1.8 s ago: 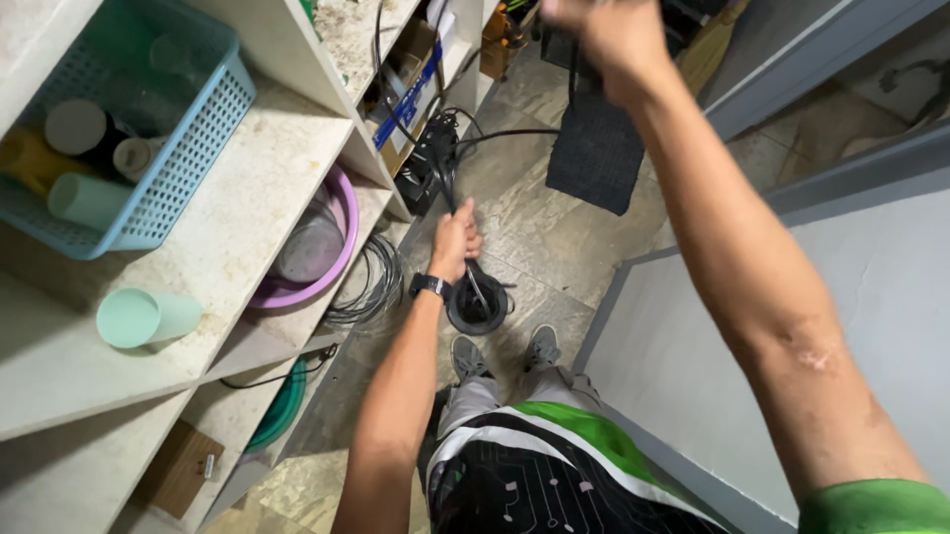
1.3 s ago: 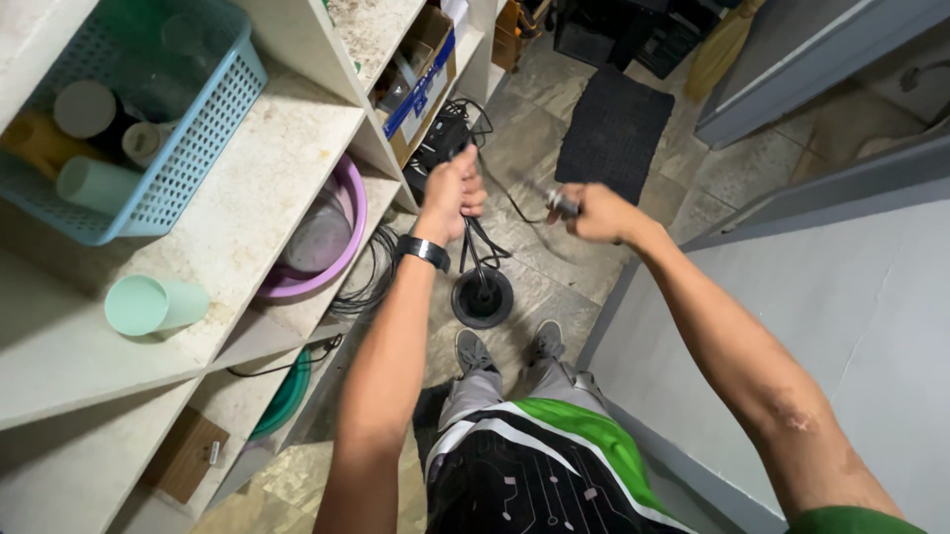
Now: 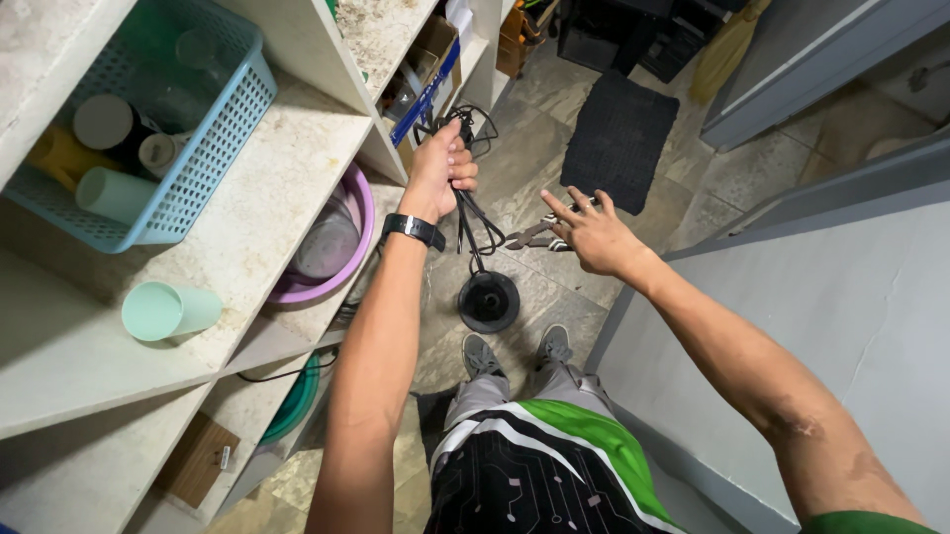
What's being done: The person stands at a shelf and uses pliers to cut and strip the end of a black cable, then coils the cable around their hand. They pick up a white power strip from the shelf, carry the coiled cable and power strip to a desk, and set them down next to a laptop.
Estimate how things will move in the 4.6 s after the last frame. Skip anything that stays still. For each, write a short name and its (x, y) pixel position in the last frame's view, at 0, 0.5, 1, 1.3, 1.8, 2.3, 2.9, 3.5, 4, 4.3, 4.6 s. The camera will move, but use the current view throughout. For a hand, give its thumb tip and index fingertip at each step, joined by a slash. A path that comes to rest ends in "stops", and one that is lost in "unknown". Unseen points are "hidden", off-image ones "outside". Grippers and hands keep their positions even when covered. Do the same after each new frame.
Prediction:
black and white handled pliers: (542, 234) (543, 229) (541, 209) (547, 200) (559, 174) (539, 163) (522, 165) (524, 154) (501, 191) (451, 216) (450, 235)
bundle of black cable: (459, 190) (457, 190) (470, 239) (474, 234) (469, 230) (465, 220) (465, 219) (448, 229) (453, 234) (467, 249) (454, 212)
left hand: (462, 106)/(451, 142) (455, 100)/(445, 137) (491, 186)/(492, 205) (497, 177)/(492, 196) (482, 166)/(475, 184) (474, 158)/(466, 184) (490, 171)/(484, 192) (470, 176)/(477, 195) (501, 183)/(499, 187) (491, 163)/(499, 160) (465, 164)/(472, 160)
right hand: (580, 242)/(549, 225) (575, 242)/(551, 224) (574, 225)/(559, 213) (576, 219)/(568, 210) (541, 192)/(532, 181) (511, 184)/(504, 168) (488, 170)/(493, 161) (507, 181)/(509, 166) (489, 214)/(478, 194) (472, 234)/(454, 223) (468, 249)/(452, 239)

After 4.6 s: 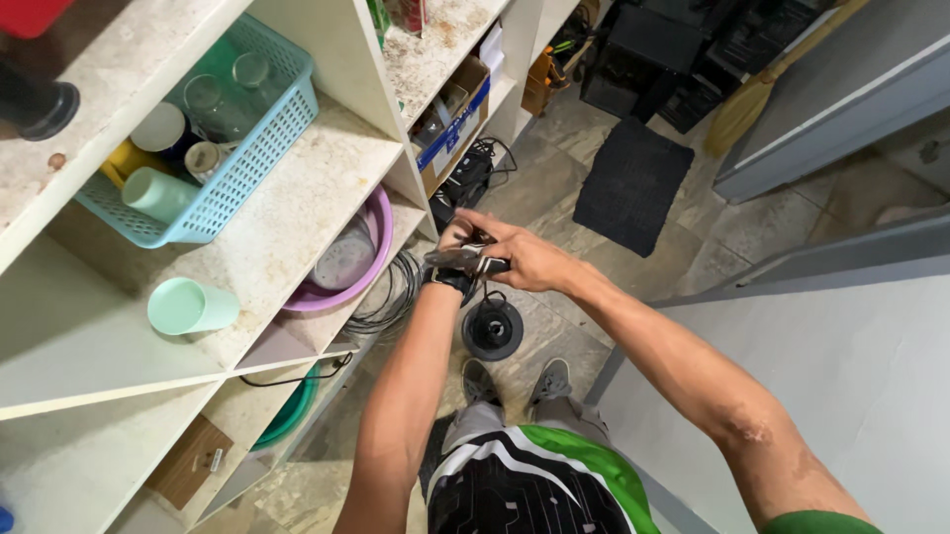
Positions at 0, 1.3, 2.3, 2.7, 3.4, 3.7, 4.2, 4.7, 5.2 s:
black and white handled pliers: (471, 263) (531, 173) (548, 206) (538, 198) (592, 78) (612, 69) (559, 191) (542, 217) (535, 221)
bundle of black cable: (477, 242) (496, 219) (505, 192) (506, 171) (513, 167) (484, 175) (503, 222) (521, 218) (512, 194)
left hand: (490, 198)/(498, 194) (516, 230)/(524, 211) (501, 134)/(511, 170) (478, 121)/(499, 125) (519, 242)/(510, 253) (499, 218)/(497, 256) (509, 162)/(503, 198) (527, 162)/(529, 178) (491, 150)/(502, 152)
right hand: (487, 278)/(472, 267) (498, 199)/(507, 191) (521, 224)/(521, 211) (507, 216)/(520, 223) (571, 70)/(568, 80) (591, 61)/(586, 65) (532, 213)/(530, 197) (511, 232)/(514, 233) (512, 251)/(510, 239)

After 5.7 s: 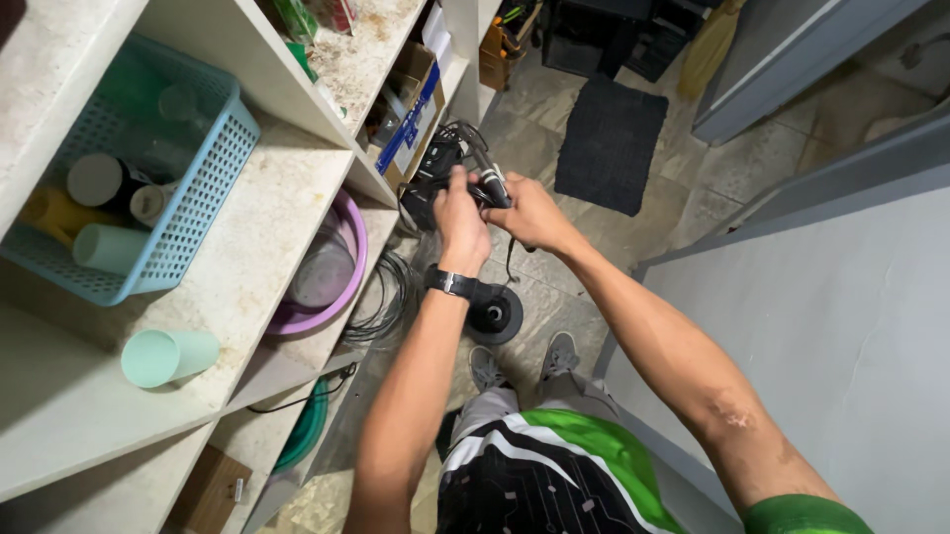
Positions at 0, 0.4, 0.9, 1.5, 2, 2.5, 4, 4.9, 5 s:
black and white handled pliers: (493, 182) (556, 158) (520, 259) (509, 248) (500, 250) (519, 233) (517, 237) (500, 193) (506, 180)
bundle of black cable: (466, 181) (439, 193) (453, 193) (441, 201) (457, 231) (429, 234) (402, 220) (454, 223) (455, 214)
left hand: (449, 152)/(463, 164) (415, 152)/(420, 159) (418, 150)/(421, 163) (410, 151)/(413, 164) (478, 183)/(490, 187) (471, 202)/(473, 213) (422, 205)/(435, 193) (466, 199)/(483, 177) (469, 195)/(479, 179)
right hand: (479, 213)/(484, 196) (536, 194)/(523, 181) (533, 278)/(495, 261) (521, 269)/(512, 256) (502, 278)/(513, 269) (502, 258)/(498, 259) (522, 249)/(493, 238) (527, 216)/(501, 212) (529, 209)/(506, 203)

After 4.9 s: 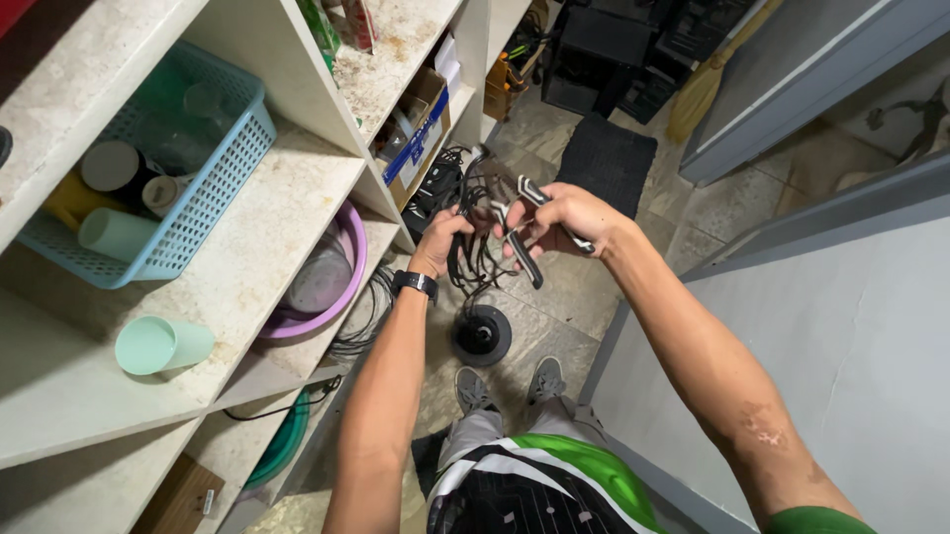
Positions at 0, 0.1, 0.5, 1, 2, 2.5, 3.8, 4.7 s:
black and white handled pliers: (515, 208) (522, 197) (525, 183) (524, 192) (507, 260) (514, 254) (522, 278) (489, 319)
bundle of black cable: (466, 234) (468, 226) (470, 198) (447, 187) (440, 174) (432, 191) (427, 236) (424, 241)
left hand: (480, 212)/(498, 192) (484, 208)/(494, 194) (500, 201)/(497, 189) (470, 170)/(473, 158) (465, 168)/(468, 154) (446, 154)/(453, 152) (459, 233)/(462, 240) (429, 232)/(440, 238)
right hand: (540, 232)/(515, 226) (542, 225)/(519, 218) (524, 208)/(525, 205) (520, 219)/(515, 223) (517, 283)/(485, 276) (514, 280)/(512, 265) (522, 295)/(494, 283) (507, 343)/(474, 334)

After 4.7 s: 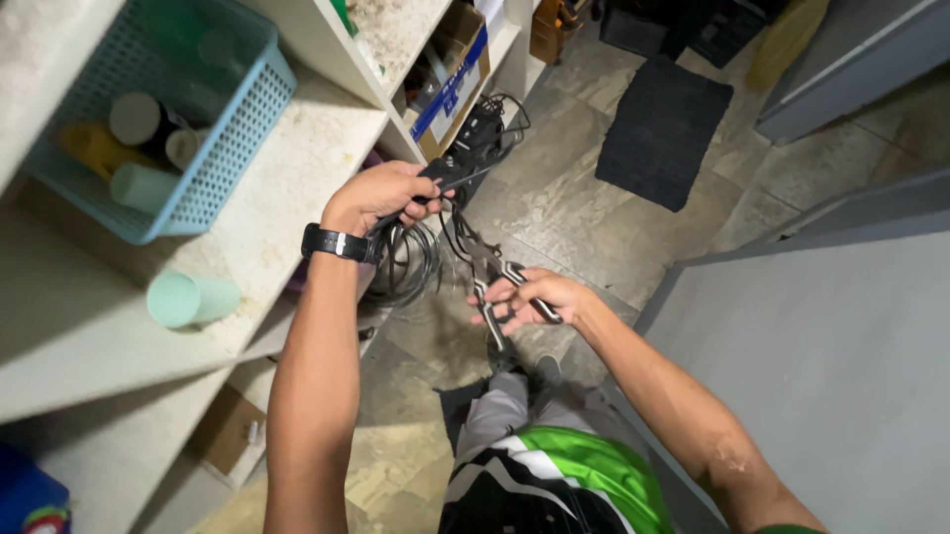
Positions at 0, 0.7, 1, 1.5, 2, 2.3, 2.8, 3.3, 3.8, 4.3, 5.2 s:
black and white handled pliers: (494, 282) (501, 294) (514, 274) (517, 269) (533, 263) (536, 267) (518, 302) (503, 298) (496, 301) (501, 296) (493, 299)
bundle of black cable: (430, 200) (423, 231) (410, 251) (448, 249) (483, 235) (484, 236) (432, 220) (404, 222) stops
left hand: (435, 191)/(447, 197) (420, 223)/(433, 221) (419, 230)/(430, 222) (473, 244)/(465, 235) (519, 232)/(510, 221) (507, 225)/(497, 225) (445, 190)/(442, 188) (422, 202)/(419, 203) (415, 205)/(411, 211) (425, 205)/(421, 211) (420, 200)/(417, 206)
right hand: (511, 308)/(478, 296) (504, 316)/(486, 306) (518, 298)/(505, 274) (541, 299)/(522, 277) (558, 299)/(531, 272) (554, 299)/(532, 285) (534, 333)/(499, 319) (507, 326)/(476, 312) stops

